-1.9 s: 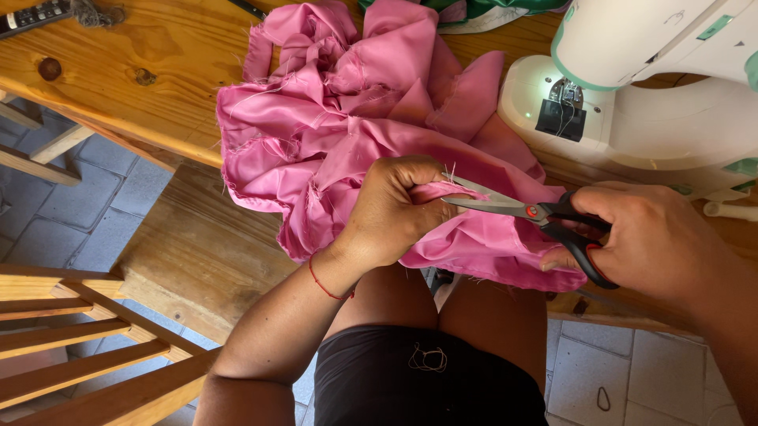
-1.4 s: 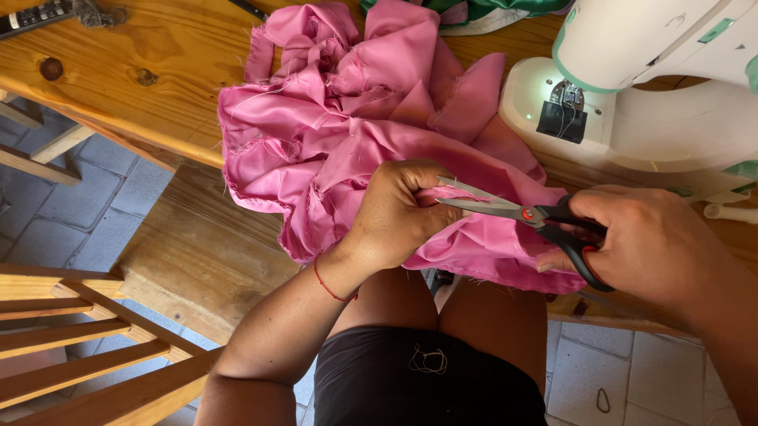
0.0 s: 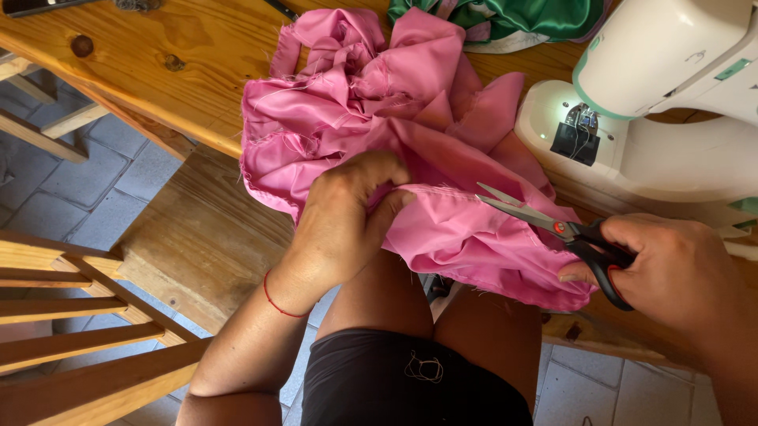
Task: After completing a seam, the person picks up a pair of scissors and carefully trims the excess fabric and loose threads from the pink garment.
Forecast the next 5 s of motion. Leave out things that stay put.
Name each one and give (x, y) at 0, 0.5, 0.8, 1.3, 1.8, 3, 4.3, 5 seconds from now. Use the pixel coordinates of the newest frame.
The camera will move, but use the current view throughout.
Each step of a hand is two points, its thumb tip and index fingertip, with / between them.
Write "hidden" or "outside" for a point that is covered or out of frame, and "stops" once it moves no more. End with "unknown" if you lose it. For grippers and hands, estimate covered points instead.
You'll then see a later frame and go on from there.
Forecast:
pink satin garment: (400, 148) (400, 148) (399, 147) (396, 148) (397, 149) (396, 149) (397, 148) (363, 128)
black and red scissors: (561, 228) (558, 232) (553, 232) (548, 232) (538, 230) (530, 231) (594, 258) (618, 254)
left hand: (405, 198)/(407, 196) (477, 220)/(470, 212) (473, 208)/(474, 199) (478, 216)/(460, 209) (474, 224)/(475, 213) (468, 222)/(468, 208) (361, 188)/(382, 168) (416, 130)/(386, 149)
right hand: (564, 274)/(615, 260) (559, 274)/(601, 258) (555, 275)/(594, 256) (553, 279)/(604, 259) (552, 269)/(575, 242) (537, 279)/(568, 244) (528, 303)/(533, 283) (651, 302)/(667, 247)

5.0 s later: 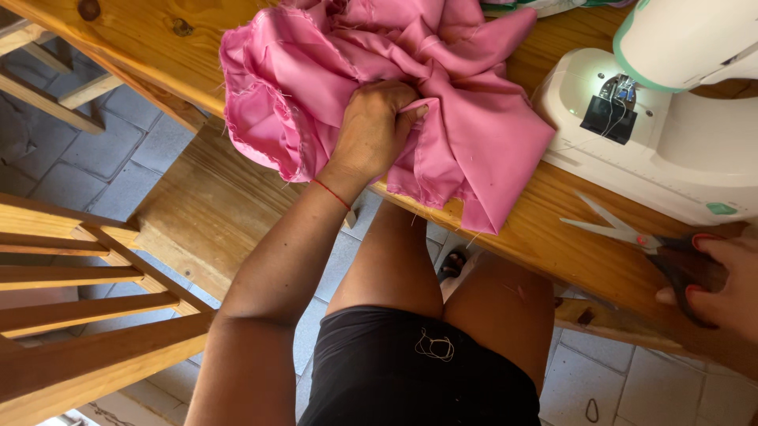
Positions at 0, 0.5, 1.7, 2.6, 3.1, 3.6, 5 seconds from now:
pink satin garment: (379, 101) (384, 98) (386, 87) (400, 105) (402, 113) (401, 113) (402, 93)
black and red scissors: (644, 241) (667, 236) (667, 236) (667, 236) (667, 236) (667, 236) (646, 237)
left hand: (436, 103)/(402, 123) (434, 67)/(444, 69) (380, 86)/(356, 39) (485, 215)/(478, 205) (390, 134)/(362, 119) unknown
right hand: (675, 293)/(698, 236) (535, 226)/(551, 215) (552, 218)/(555, 222) (537, 236)/(540, 235) (566, 216)/(561, 235) (544, 240)/(538, 236) (672, 276)/(682, 239)

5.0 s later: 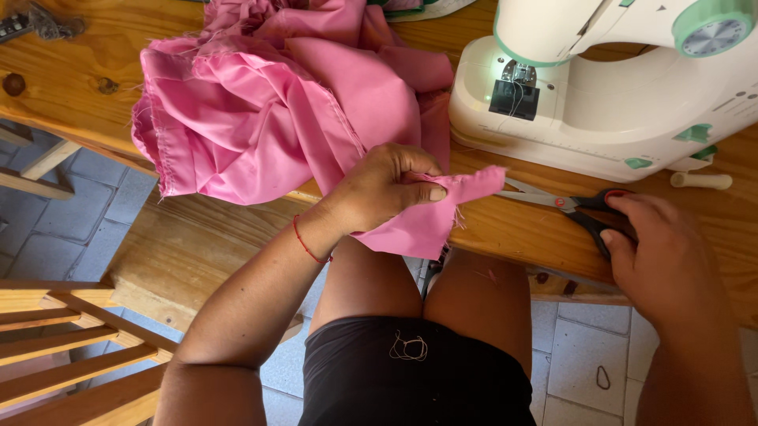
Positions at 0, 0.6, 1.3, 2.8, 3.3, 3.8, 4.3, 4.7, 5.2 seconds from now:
pink satin garment: (310, 112) (309, 110) (310, 110) (314, 112) (305, 114) (295, 115) (289, 117) stops
black and red scissors: (563, 204) (580, 208) (580, 208) (576, 226) (621, 264) (471, 277) (463, 258) (467, 258) (469, 256)
left hand: (447, 194)/(427, 197) (456, 231)/(467, 192) (473, 214)/(477, 203) (473, 195)/(431, 194) (476, 195)/(440, 198) (469, 207)/(451, 217) (463, 211)/(431, 216) (466, 211)/(429, 214) (466, 213)/(418, 208)
right hand: (609, 235)/(610, 198) (471, 219)/(469, 207) (498, 207)/(518, 170) (618, 278)/(623, 237) (587, 329)/(591, 293) (477, 363)/(460, 312) (452, 331)/(461, 297) (451, 315)/(465, 301) (455, 319)/(468, 296)

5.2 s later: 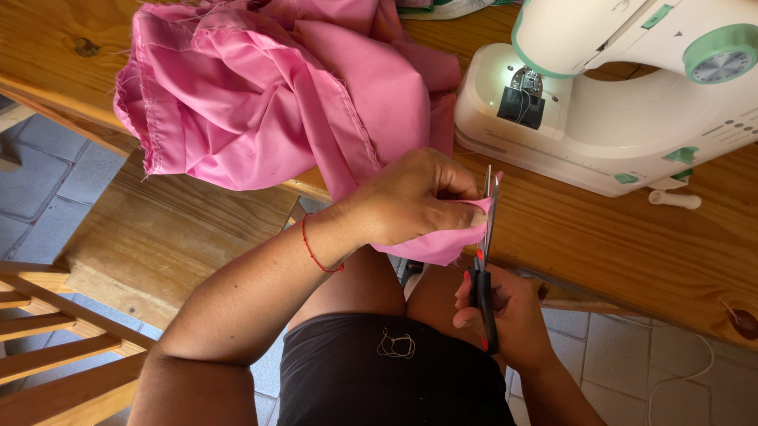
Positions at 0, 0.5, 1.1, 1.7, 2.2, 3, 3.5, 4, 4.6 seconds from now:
pink satin garment: (306, 101) (303, 101) (304, 103) (305, 100) (312, 101) (318, 107) stops
black and red scissors: (481, 257) (480, 258) (479, 256) (582, 227) (593, 204) (598, 222) (604, 216) (581, 220) (546, 265)
left hand: (478, 214)/(432, 205) (474, 199)/(428, 202) (478, 206)/(433, 209) (455, 219)/(502, 209) (478, 267)/(536, 169) (466, 224)/(461, 226) (469, 231)/(467, 231) (491, 237)/(479, 231) (488, 240)/(475, 242)
right hand: (450, 319)/(462, 296) (451, 318)/(462, 299) (449, 312)/(460, 301) (494, 266)/(503, 236) (494, 239)/(506, 227) (502, 239)/(522, 230) (505, 232)/(523, 224) (493, 234)/(513, 230) (540, 326)/(564, 286)

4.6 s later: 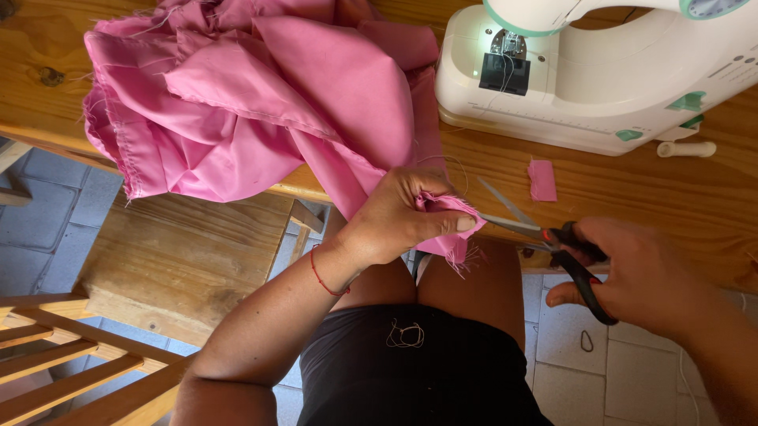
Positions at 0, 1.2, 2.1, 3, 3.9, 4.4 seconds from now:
black and red scissors: (548, 237) (528, 231) (521, 230) (546, 231) (551, 225) (544, 227)
left hand: (476, 224)/(463, 227) (465, 224)/(457, 228) (467, 232)/(466, 227) (427, 210)/(427, 202) (424, 199)/(449, 208) (469, 215)/(433, 216)
right hand: (547, 302)/(569, 257) (539, 280)/(572, 254) (533, 277)/(575, 251) (553, 278)/(592, 259) (555, 275)/(596, 254) (550, 276)/(589, 256)

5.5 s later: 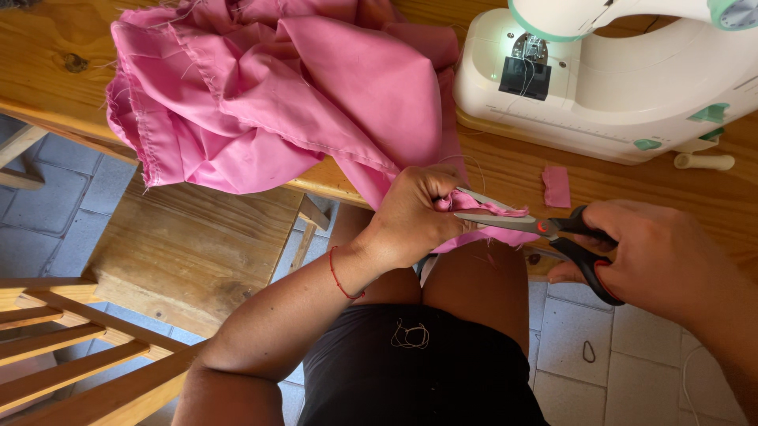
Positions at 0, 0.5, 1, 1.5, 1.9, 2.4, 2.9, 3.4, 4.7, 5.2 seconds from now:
black and red scissors: (544, 227) (545, 228) (548, 228) (552, 227) (567, 231) (564, 231) (559, 232) (552, 233) (551, 232) (547, 229)
left hand: (492, 225)/(485, 221) (478, 221)/(488, 211) (479, 218)/(483, 219) (476, 221)/(479, 209) (418, 178)/(425, 179) (458, 196)/(471, 202) (484, 216)/(478, 217) (488, 219)/(468, 226) (471, 220)/(470, 220) (471, 216)/(471, 218)
right hand: (553, 279)/(596, 250) (555, 279)/(597, 253) (558, 276)/(592, 250) (559, 278)/(598, 253) (572, 279)/(628, 260) (568, 280)/(612, 260) (564, 279)/(604, 259) (560, 283)/(594, 253) (558, 281)/(594, 256) (555, 279)/(596, 254)

